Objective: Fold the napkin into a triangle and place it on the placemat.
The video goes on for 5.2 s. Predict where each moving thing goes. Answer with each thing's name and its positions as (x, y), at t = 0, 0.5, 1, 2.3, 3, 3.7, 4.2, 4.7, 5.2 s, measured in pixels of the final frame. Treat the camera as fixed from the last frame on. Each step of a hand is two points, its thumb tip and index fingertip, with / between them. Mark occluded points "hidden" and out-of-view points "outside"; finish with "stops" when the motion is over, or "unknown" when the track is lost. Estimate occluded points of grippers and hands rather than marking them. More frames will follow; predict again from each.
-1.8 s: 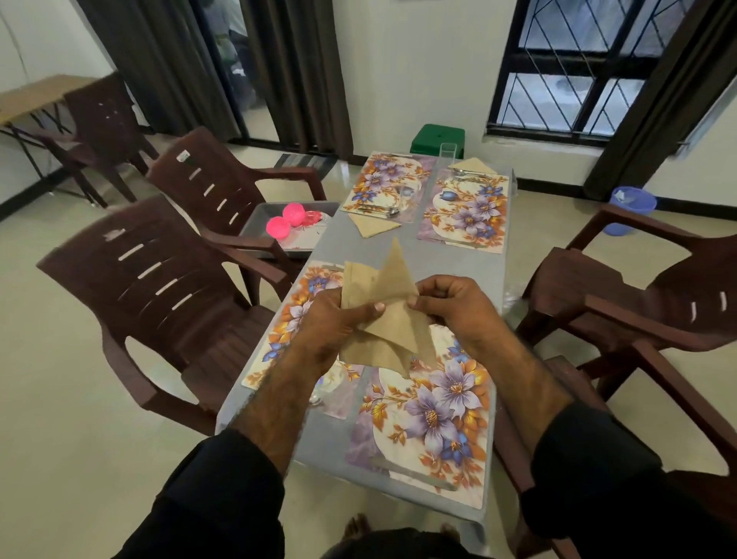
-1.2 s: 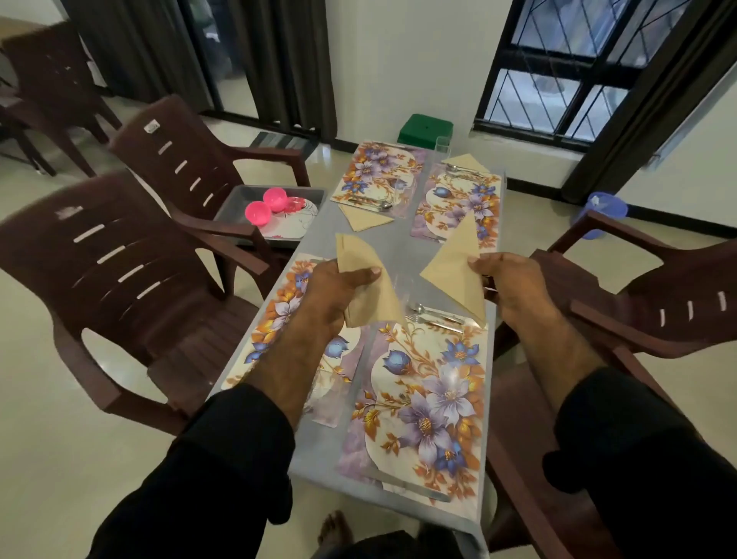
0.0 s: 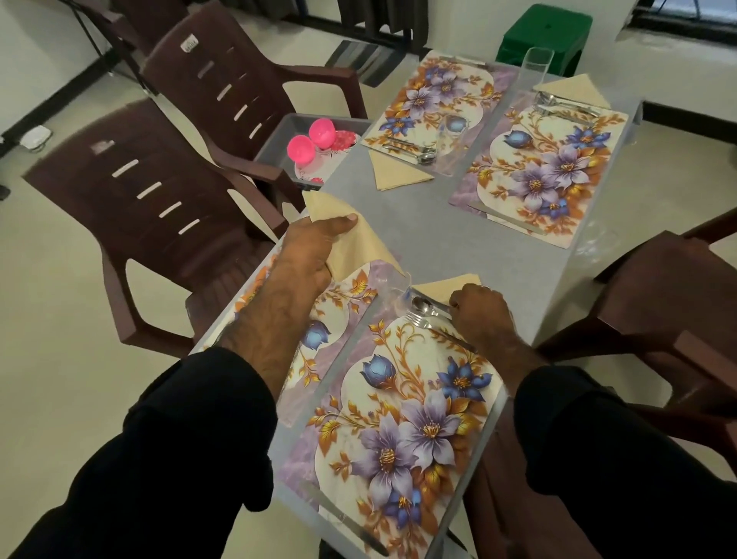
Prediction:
beige paper napkin: (447, 287) (439, 297) (456, 306) (460, 294) stops
beige paper napkin: (349, 236) (321, 244) (297, 248) (250, 362) outside outside outside outside outside
left hand: (360, 217)/(340, 218) (330, 227)/(310, 228) (303, 230)/(289, 233) (225, 360)/(223, 336) outside outside outside outside outside
right hand: (453, 303)/(458, 300) (449, 307)/(433, 295) (462, 311)/(434, 290) (286, 356)/(286, 347) outside (1, 455)/outside outside outside outside

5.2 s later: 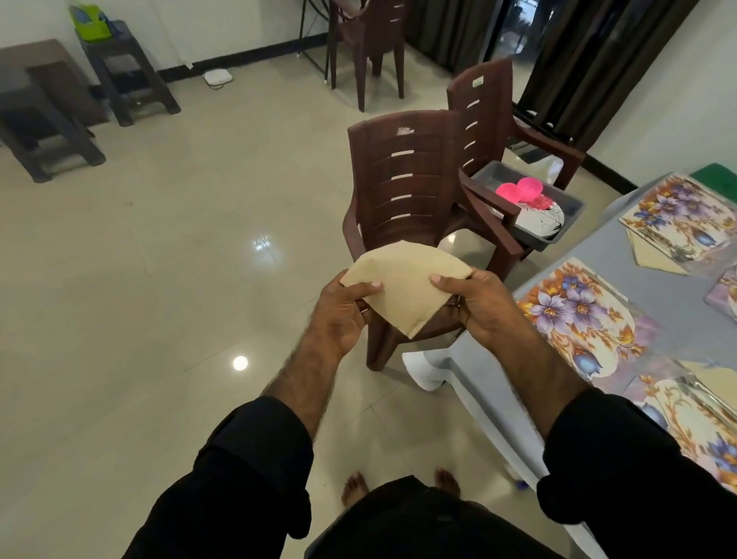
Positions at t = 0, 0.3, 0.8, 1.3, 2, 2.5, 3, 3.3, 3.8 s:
beige paper napkin: (408, 286) (404, 300) (416, 299) (415, 316) (415, 311) (410, 321) (390, 321) (377, 308) (383, 312)
left hand: (380, 288)/(376, 272) (374, 296)/(370, 291) (367, 296)/(386, 288) (376, 295)/(390, 287) (417, 299)/(414, 287) (401, 304)/(401, 301) (378, 306)/(376, 303) (358, 303)/(358, 301) (364, 303)/(364, 301)
right hand: (431, 282)/(434, 274) (435, 287)/(437, 280) (466, 289)/(462, 280) (439, 301)/(437, 296) (433, 299)/(435, 292) (417, 304)/(417, 294) (404, 308)/(400, 276) (425, 291)/(419, 266) (444, 279)/(448, 269)

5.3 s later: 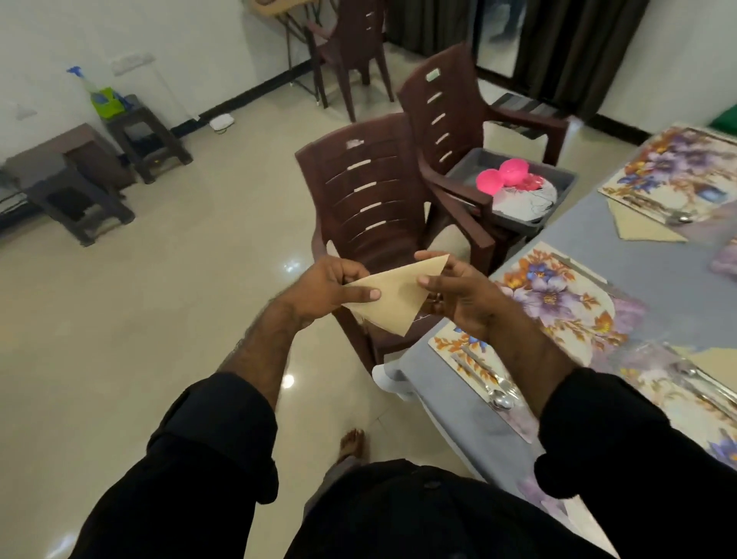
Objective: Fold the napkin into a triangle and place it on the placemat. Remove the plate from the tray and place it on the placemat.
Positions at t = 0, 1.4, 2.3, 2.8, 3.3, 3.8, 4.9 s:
beige paper napkin: (400, 294) (456, 410) stops
left hand: (376, 292)/(375, 291) (437, 373)/(434, 367) (438, 410)/(459, 395) (424, 375)/(438, 360) (372, 377)/(380, 358) (267, 307)/(275, 291) (215, 152)/(215, 148)
right hand: (419, 282)/(416, 263) (489, 430)/(487, 436) (455, 434)/(475, 413) (498, 462)/(515, 445) (434, 429)/(446, 415) (307, 339)/(317, 331) (249, 153)/(256, 150)

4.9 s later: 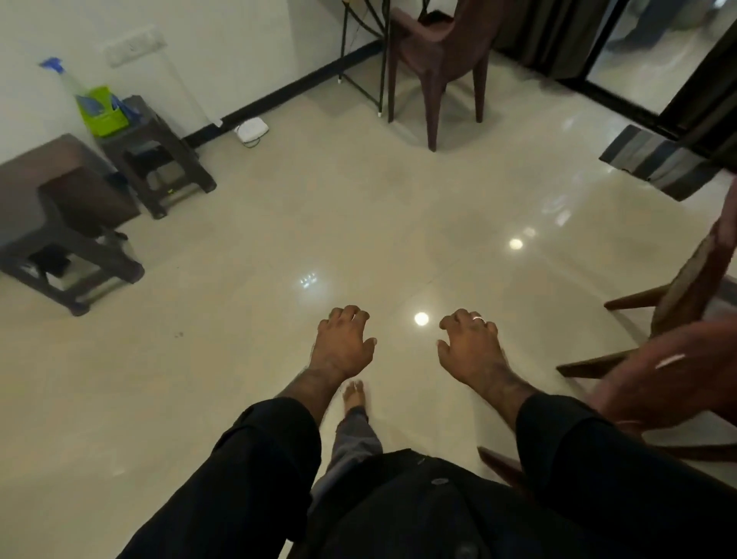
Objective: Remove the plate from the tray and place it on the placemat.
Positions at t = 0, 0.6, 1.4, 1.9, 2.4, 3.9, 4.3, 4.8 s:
small pink bowl: outside outside outside outside outside (728, 348) (734, 345) (736, 343)
small pink bowl: outside outside outside outside outside outside outside (701, 317)
left hand: (374, 339)/(364, 317) (460, 198)/(461, 185) (632, 112)/(638, 105) outside outside outside outside outside
right hand: (443, 346)/(447, 333) (513, 233)/(523, 228) (663, 141)/(690, 136) outside outside (728, 331)/(718, 336) (731, 345)/(727, 335) (717, 299)/(697, 304)

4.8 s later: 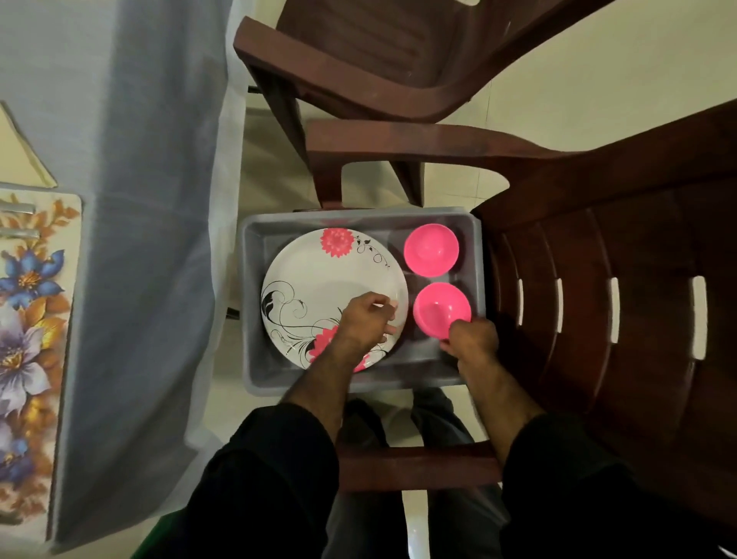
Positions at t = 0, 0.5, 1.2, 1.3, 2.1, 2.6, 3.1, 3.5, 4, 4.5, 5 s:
white plate with pink flowers and black swirls: (334, 300) (334, 300) (337, 305) (337, 305) (212, 362) outside outside outside outside outside outside
left hand: (391, 306)/(390, 308) (324, 344)/(325, 347) (285, 355)/(286, 358) (279, 350)/(279, 356) (146, 464)/(168, 419) outside outside outside outside outside outside
right hand: (452, 333)/(454, 325) (414, 354)/(415, 351) (365, 335)/(374, 334) (366, 337)/(376, 335) (302, 406)/(307, 376) outside outside outside outside outside outside

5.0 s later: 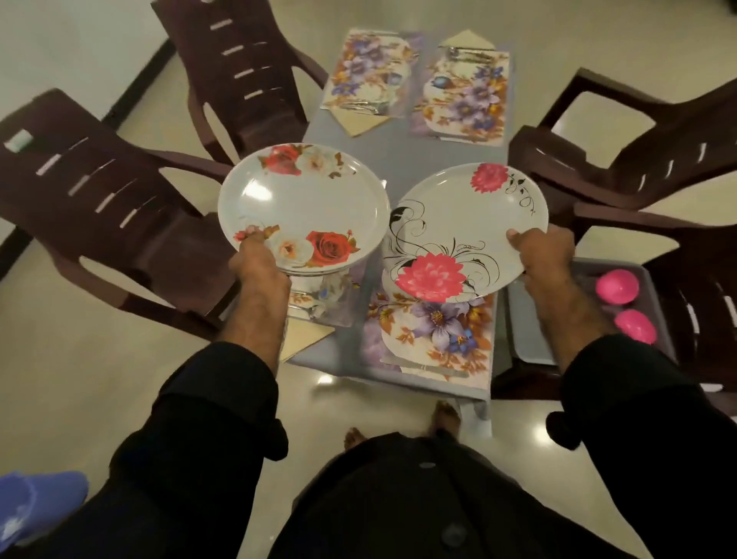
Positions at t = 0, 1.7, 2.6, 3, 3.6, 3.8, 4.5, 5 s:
white plate with pink flowers and black swirls: (465, 233) (435, 291) (434, 291) stops
stack of white plates with red roses: (304, 209) (329, 193) (332, 191) (335, 191) (352, 207) (365, 213) (215, 233) (217, 241)
left hand: (266, 227)/(270, 236) (294, 212)/(288, 224) (300, 209)/(293, 220) (303, 210)/(299, 220) (312, 226)/(310, 231) (315, 228)/(310, 234) (120, 250)/(157, 253) (139, 249)/(161, 262)
right hand: (507, 235)/(521, 226) (502, 287)/(505, 292) (495, 288)/(506, 290) (492, 289)/(503, 291) (472, 225)/(460, 247) (436, 200)/(433, 208) (287, 200)/(302, 198) (286, 204)/(295, 203)

